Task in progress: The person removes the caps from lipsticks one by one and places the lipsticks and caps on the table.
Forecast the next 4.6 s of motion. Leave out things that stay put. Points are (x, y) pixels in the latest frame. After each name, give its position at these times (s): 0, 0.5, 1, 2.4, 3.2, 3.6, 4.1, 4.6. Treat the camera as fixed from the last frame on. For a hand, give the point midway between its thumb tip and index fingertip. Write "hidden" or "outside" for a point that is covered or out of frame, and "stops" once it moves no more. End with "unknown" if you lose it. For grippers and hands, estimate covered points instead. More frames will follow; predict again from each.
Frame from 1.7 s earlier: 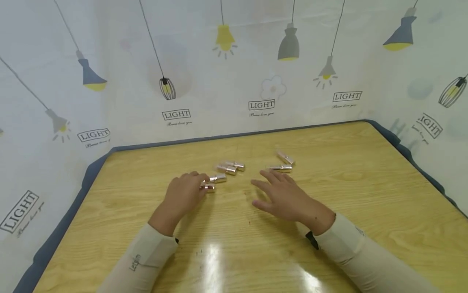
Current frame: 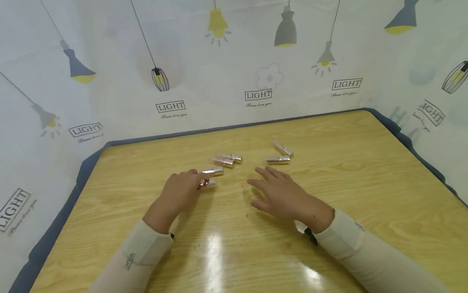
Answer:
rose-gold lipstick tube: (208, 184) (241, 194) (246, 204) stops
left hand: (210, 185) (235, 197) (244, 202) (244, 205) (244, 207) (243, 207) (241, 207) (238, 204)
right hand: (250, 190) (246, 193) (250, 205) (248, 210) stops

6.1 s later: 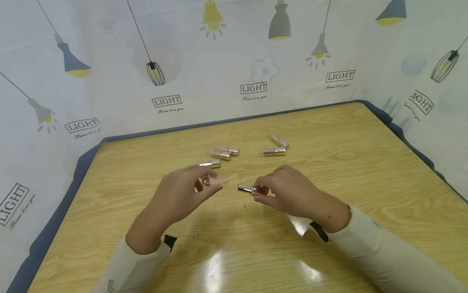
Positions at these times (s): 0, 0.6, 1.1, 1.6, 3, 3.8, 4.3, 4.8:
rose-gold lipstick tube: (252, 190) (252, 190) (253, 189) (255, 188) (257, 187) (252, 179) (253, 179) (252, 175)
clear lipstick cap: (218, 181) (221, 189) (221, 186) (219, 179) (229, 175) stops
left hand: (223, 183) (228, 189) (228, 187) (225, 184) (233, 174) (228, 171) (228, 169) (220, 169)
right hand: (254, 196) (255, 195) (256, 194) (257, 193) (260, 192) (254, 182) (255, 183) (253, 179)

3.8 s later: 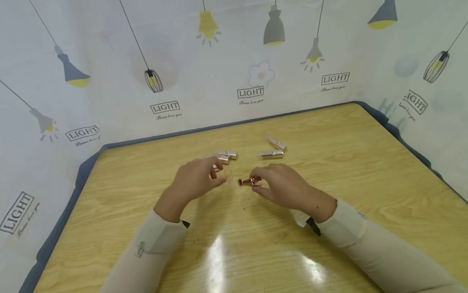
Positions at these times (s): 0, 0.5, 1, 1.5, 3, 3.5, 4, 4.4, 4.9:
rose-gold lipstick tube: (249, 181) (251, 182) (245, 177) (240, 171) (234, 173) stops
left hand: (226, 174) (225, 172) (218, 173) (221, 177) (220, 178) (211, 170) (213, 170) (213, 174) (211, 167)
right hand: (251, 185) (252, 185) (251, 181) (246, 179) (241, 177) (250, 175) stops

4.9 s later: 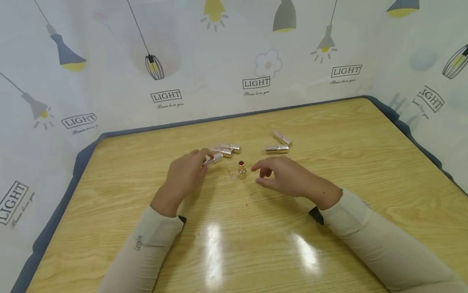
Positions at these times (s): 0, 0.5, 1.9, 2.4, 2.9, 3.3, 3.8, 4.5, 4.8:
rose-gold lipstick tube: (214, 159) (226, 153) (250, 181) (249, 183) (251, 178) (251, 178) (251, 177) stops
clear lipstick cap: (206, 163) (215, 158) (239, 176) (238, 180) (228, 172) (222, 167) (225, 166) (230, 173) (232, 175)
left hand: (214, 161) (225, 156) (246, 178) (245, 180) (236, 170) (232, 163) (231, 165) (234, 171) (233, 176)
right hand: (254, 175) (251, 163) (247, 187) (248, 187) (253, 187) stops

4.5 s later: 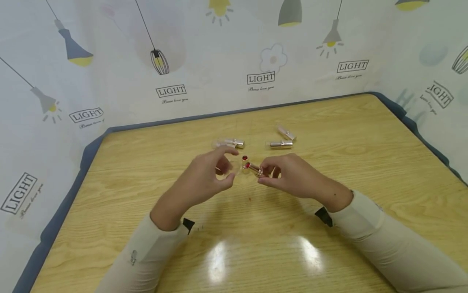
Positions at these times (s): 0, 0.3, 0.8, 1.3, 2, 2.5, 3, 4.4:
rose-gold lipstick tube: (257, 169) (257, 169) (257, 169) (259, 168) (250, 168) (254, 175) (250, 175) (247, 176)
clear lipstick cap: (234, 168) (236, 170) (235, 176) stops
left hand: (237, 166) (237, 171) (237, 177) (239, 179) (238, 178) (237, 176) (236, 176) (233, 164)
right hand: (258, 179) (258, 179) (258, 179) (259, 176) (249, 173) (251, 179) (249, 179) (275, 146)

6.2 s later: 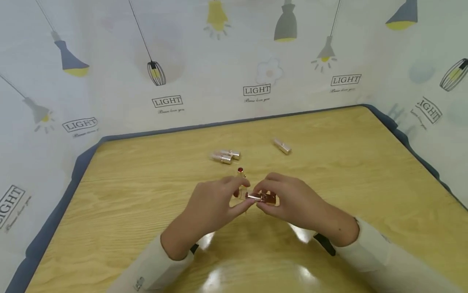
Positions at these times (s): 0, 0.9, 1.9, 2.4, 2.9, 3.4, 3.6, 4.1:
left hand: (251, 191) (249, 198) (247, 197) stops

